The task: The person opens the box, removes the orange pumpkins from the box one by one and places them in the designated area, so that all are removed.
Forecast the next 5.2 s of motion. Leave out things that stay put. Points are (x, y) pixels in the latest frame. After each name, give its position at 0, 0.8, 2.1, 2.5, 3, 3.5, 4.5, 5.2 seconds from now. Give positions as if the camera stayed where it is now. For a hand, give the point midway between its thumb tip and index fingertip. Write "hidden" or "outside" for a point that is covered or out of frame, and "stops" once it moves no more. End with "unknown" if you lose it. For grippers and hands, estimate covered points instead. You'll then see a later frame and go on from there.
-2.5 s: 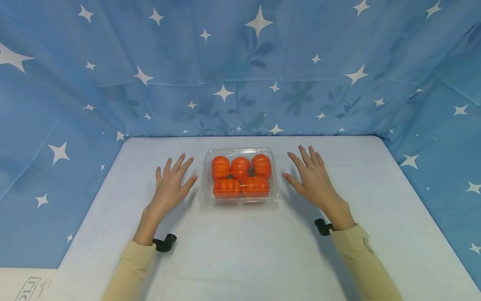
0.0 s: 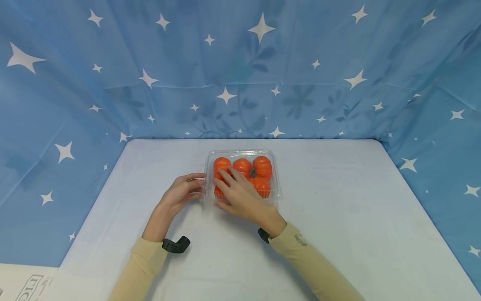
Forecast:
right hand: (217, 192) (218, 192) (229, 194) (242, 193) (254, 193) (270, 186) (275, 192) (275, 187)

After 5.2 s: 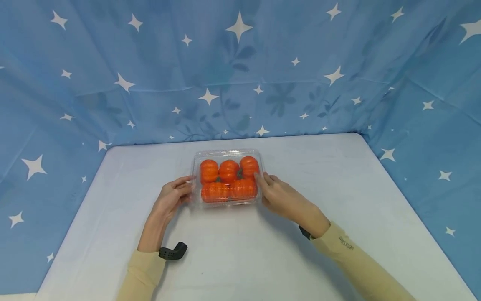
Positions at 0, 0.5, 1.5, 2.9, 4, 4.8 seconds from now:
clear plastic clamshell box: (228, 178) (227, 177) (226, 176) (225, 196) stops
right hand: (263, 186) (263, 174) (264, 146) (259, 144) (257, 158) (261, 163)

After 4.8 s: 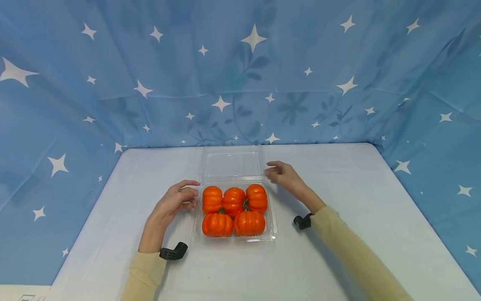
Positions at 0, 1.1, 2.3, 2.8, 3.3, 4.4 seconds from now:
small orange pumpkin: (256, 198) (256, 198) (256, 197) (259, 194) (261, 192) (262, 185)
right hand: (270, 169) (256, 195) (257, 198) (262, 194) (267, 192) (272, 185)

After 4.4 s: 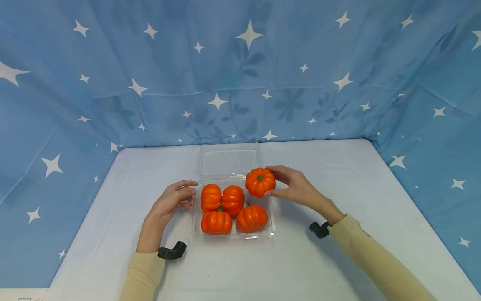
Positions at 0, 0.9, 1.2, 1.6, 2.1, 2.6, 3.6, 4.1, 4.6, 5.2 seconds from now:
small orange pumpkin: (260, 182) (275, 169) (278, 165) (282, 161) (286, 161) stops
right hand: (269, 182) (284, 168) (287, 165) (291, 160) (297, 159) (299, 161) (300, 164) (301, 167) (286, 177) (268, 196)

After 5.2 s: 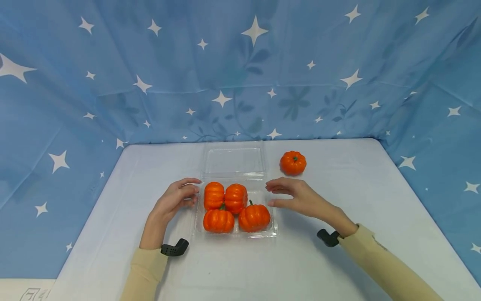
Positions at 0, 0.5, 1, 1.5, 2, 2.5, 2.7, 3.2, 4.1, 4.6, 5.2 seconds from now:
small orange pumpkin: (255, 218) (255, 218) (254, 220) (252, 221) (250, 221) (252, 220) (254, 218) (259, 207) (281, 174) (288, 175) (288, 173)
right hand: (271, 196) (257, 204) (253, 214) (252, 218) (250, 221) (253, 221) (255, 219) (264, 207) (287, 177) (294, 177) (293, 174)

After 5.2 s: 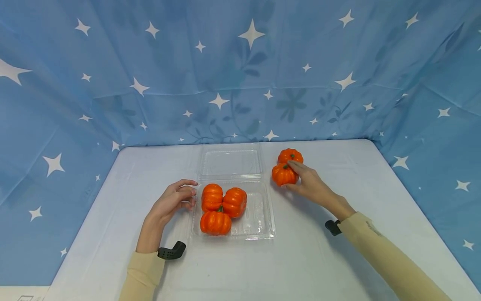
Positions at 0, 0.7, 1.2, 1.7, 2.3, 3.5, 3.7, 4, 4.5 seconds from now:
small orange pumpkin: (234, 202) (234, 202) (234, 202) (234, 202) (234, 202) (234, 202) (236, 205) (239, 207) (244, 210)
right hand: (290, 175) (285, 175) (284, 174) (277, 174) (262, 182) (237, 199) (238, 202) (240, 207) (247, 210)

